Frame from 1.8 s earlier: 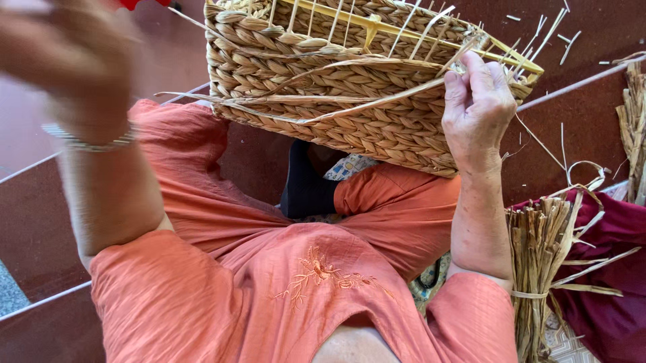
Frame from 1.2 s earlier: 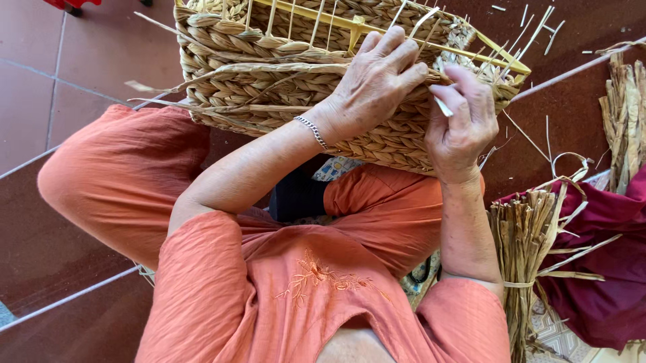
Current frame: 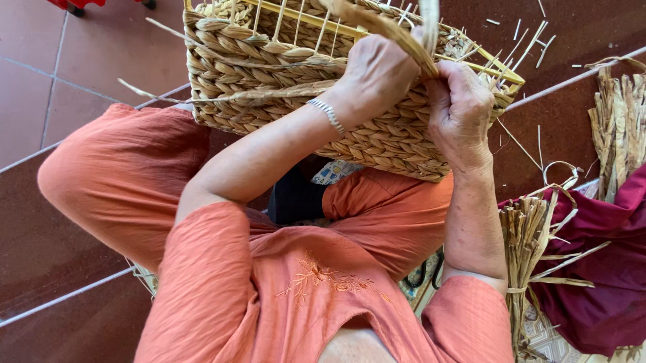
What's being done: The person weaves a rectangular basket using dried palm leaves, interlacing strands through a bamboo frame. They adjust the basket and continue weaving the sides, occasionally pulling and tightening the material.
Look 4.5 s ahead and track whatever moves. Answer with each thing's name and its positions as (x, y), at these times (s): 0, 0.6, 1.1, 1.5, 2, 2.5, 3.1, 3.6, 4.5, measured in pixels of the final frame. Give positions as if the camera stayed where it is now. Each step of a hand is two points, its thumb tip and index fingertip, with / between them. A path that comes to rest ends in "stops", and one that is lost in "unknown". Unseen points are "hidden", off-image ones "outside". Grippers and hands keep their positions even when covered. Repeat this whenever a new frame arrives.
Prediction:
dried palm leaf weaving strands: (373, 35) (336, 48) (348, 106) (333, 73) (352, 94) (324, 89) (283, 64) (355, 74) (321, 88)
left hand: (412, 46)/(410, 43) (394, 91)/(418, 75) (386, 58)/(389, 41) (395, 79)/(391, 74) (319, 94)/(306, 95) (218, 51)/(228, 21) (351, 73)/(359, 53) (402, 44)/(400, 36) (364, 92)/(386, 44)
right hand: (430, 76)/(432, 73) (417, 67)/(416, 67) (409, 73)/(415, 70) (415, 70)/(420, 76) (420, 59)/(426, 61) (421, 57)/(443, 48) (403, 81)/(401, 66) (416, 68)/(416, 65) (406, 70)/(404, 68)

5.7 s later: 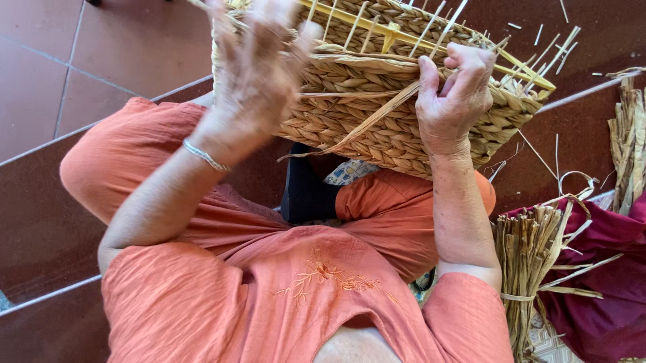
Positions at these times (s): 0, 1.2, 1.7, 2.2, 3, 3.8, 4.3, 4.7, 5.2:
dried palm leaf weaving strands: (358, 89) (357, 65) (350, 79) (343, 83) (323, 81) (372, 77) (372, 79) (334, 80) (331, 88)
left hand: (294, 67)/(309, 48) (404, 47)/(397, 48) (335, 52)/(357, 13) (315, 69)/(309, 54) (300, 95)/(300, 78) (382, 90)/(401, 67) (355, 71)/(383, 63) (376, 51)/(402, 58) (382, 50)/(387, 55)
right hand: (427, 55)/(437, 52) (422, 58)/(423, 51) (412, 66)/(410, 66) (417, 49)/(427, 50) (385, 78)/(387, 73) (391, 98)/(393, 96) (380, 103)/(391, 102) (362, 95)/(389, 100) (394, 87)/(409, 89)

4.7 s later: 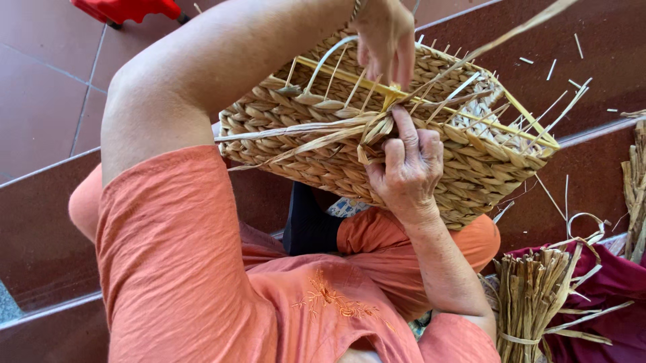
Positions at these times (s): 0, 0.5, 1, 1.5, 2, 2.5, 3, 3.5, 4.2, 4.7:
rectangular woven basket: (382, 121) (381, 124) (380, 123) (381, 124) (380, 125) (410, 131) (412, 124) (409, 118) (410, 128) (413, 126)
dried palm leaf weaving strands: (338, 131) (336, 133) (325, 128) (356, 158) (356, 158) (356, 158) (356, 158) (356, 158) (381, 151) (360, 168)
left hand: (382, 96)/(408, 102) (388, 93)/(394, 96) (382, 48)/(373, 46) (375, 79)/(367, 80) (356, 71)/(346, 71) (360, 120)/(355, 112) (359, 90)/(347, 91) (425, 117)/(418, 115) (364, 163)/(360, 152) (321, 175)/(311, 174)
right hand: (366, 142)/(392, 149) (398, 136)/(412, 139) (400, 128)/(405, 116) (464, 138)/(478, 128) (543, 139)/(552, 124) (578, 125)/(585, 112) (581, 116)/(586, 104) (583, 115)/(586, 103) (407, 102)/(422, 103) (411, 102)/(425, 94)

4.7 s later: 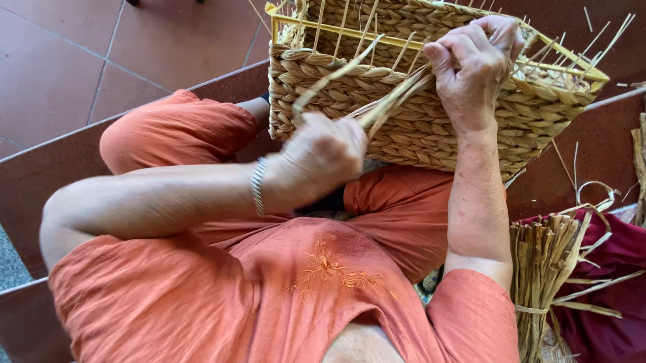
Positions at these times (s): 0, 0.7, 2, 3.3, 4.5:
dried palm leaf weaving strands: (376, 109) (361, 93) (368, 79) (338, 51) (312, 54)
left hand: (336, 123)/(326, 121) (244, 104)/(251, 65) (359, 74)/(365, 56) (403, 62)/(404, 51) (354, 69)/(358, 57)
right hand: (424, 53)/(438, 50) (421, 80)/(421, 69) (416, 66)/(420, 60) (421, 66)/(416, 59) (393, 68)/(393, 60)

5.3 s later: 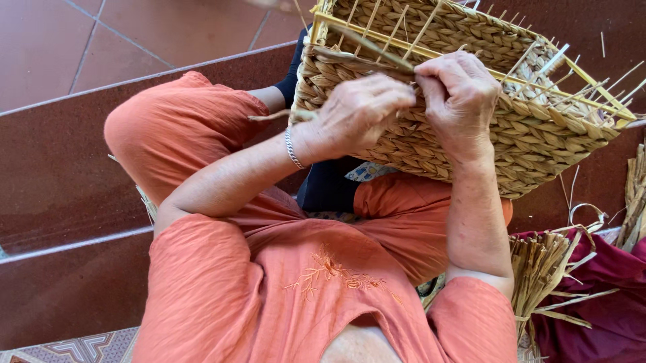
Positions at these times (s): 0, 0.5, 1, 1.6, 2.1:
dried palm leaf weaving strands: (368, 66) (371, 88) (375, 84) (329, 44) (363, 26)
left hand: (400, 108)/(413, 87) (358, 71)/(352, 64) (365, 82)/(356, 63) (371, 71)/(388, 54) (413, 35)/(407, 35)
right hand: (422, 72)/(422, 70) (425, 74)/(426, 65) (426, 56)/(436, 59) (405, 67)/(410, 60) (418, 62)/(421, 55)

